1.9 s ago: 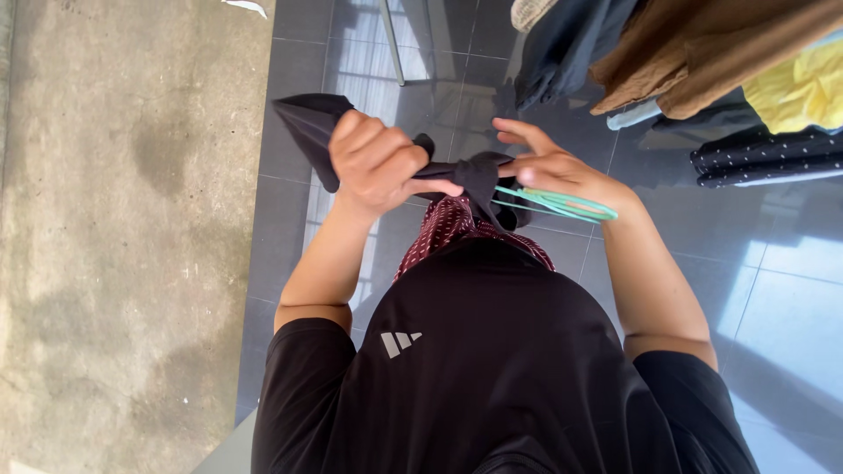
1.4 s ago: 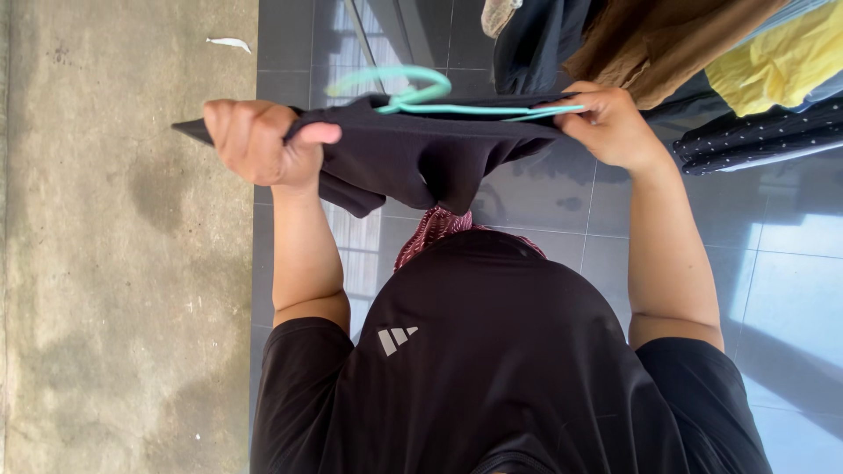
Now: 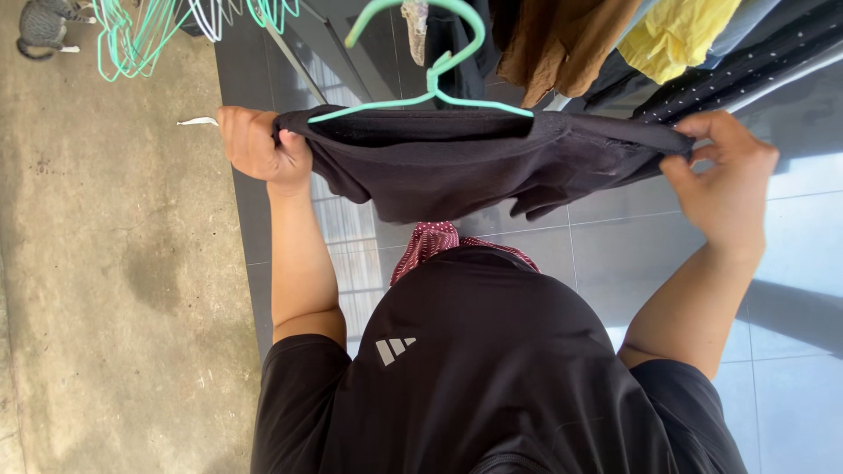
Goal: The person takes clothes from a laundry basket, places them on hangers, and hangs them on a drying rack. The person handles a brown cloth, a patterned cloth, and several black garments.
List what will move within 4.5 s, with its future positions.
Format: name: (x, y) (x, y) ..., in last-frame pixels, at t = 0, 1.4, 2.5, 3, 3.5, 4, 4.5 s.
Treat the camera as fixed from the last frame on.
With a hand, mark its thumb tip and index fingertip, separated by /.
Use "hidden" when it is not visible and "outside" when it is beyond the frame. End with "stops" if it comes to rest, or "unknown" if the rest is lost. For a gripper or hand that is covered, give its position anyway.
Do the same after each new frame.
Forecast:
black shirt: (454, 165) (618, 111) outside stops
green wire hanger: (432, 95) outside outside outside hidden hidden hidden
left hand: (291, 123)/(281, 124) (477, 28)/outside (677, 119)/(696, 84) outside outside outside outside
right hand: (673, 150)/(684, 127) (696, 177)/(704, 137) outside outside outside outside outside

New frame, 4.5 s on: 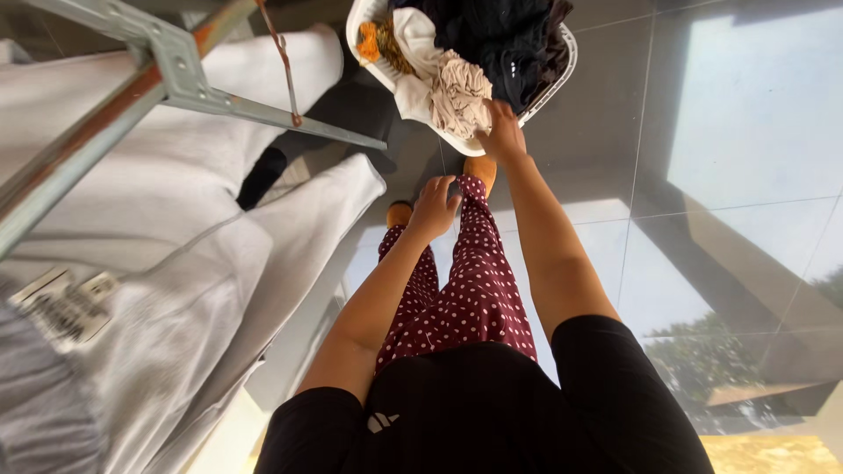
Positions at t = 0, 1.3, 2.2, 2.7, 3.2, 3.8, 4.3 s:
beige shirt: (460, 92) (391, 163) outside outside outside (69, 452) outside
left hand: (458, 197)/(451, 176) (398, 174)/(396, 140) outside outside outside outside outside
right hand: (476, 132)/(486, 91) (486, 268)/(463, 228) outside (200, 429)/(193, 427) outside outside outside

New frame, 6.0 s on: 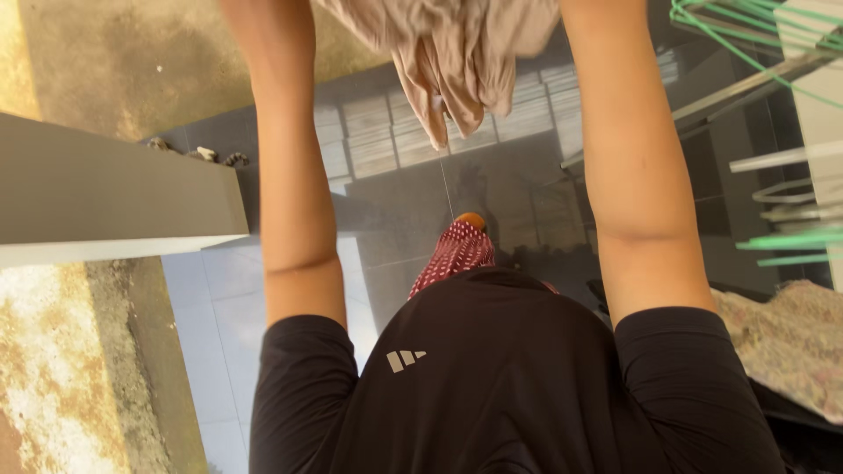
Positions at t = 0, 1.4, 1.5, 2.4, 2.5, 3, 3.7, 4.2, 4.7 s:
beige shirt: (454, 53) (539, 163) (531, 163) (527, 175) (529, 174) (532, 164) (543, 158) (590, 98) (598, 92)
green wire hanger: hidden hidden hidden outside outside outside (815, 315) (606, 373) (622, 162)
right hand: (556, 76)/(547, 49) outside outside outside outside outside outside (626, 404)/(635, 393) (631, 168)/(633, 156)

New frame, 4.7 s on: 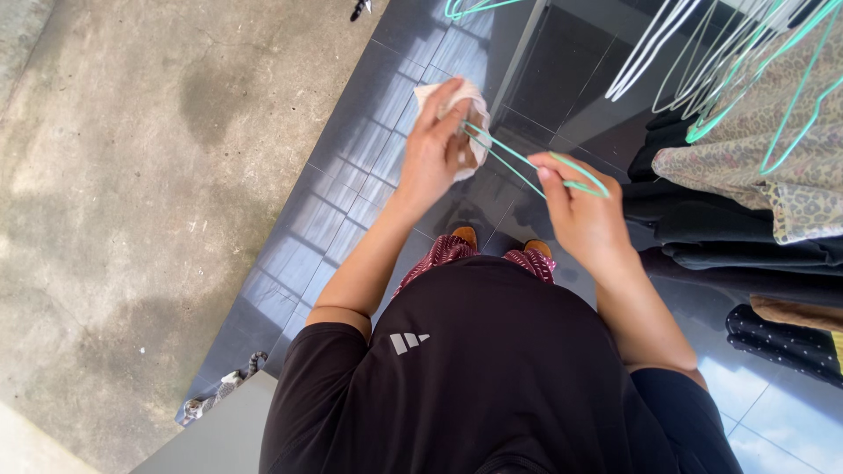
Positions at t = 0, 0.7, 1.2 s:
beige shirt: (464, 125) (396, 139) (363, 163)
green wire hanger: (533, 169) (536, 190) (477, 227)
left hand: (451, 128)/(470, 101) (480, 193)/(465, 152) (393, 193)/(345, 144)
right hand: (544, 168)/(536, 157) (520, 166)/(506, 165) (464, 183)/(452, 186)

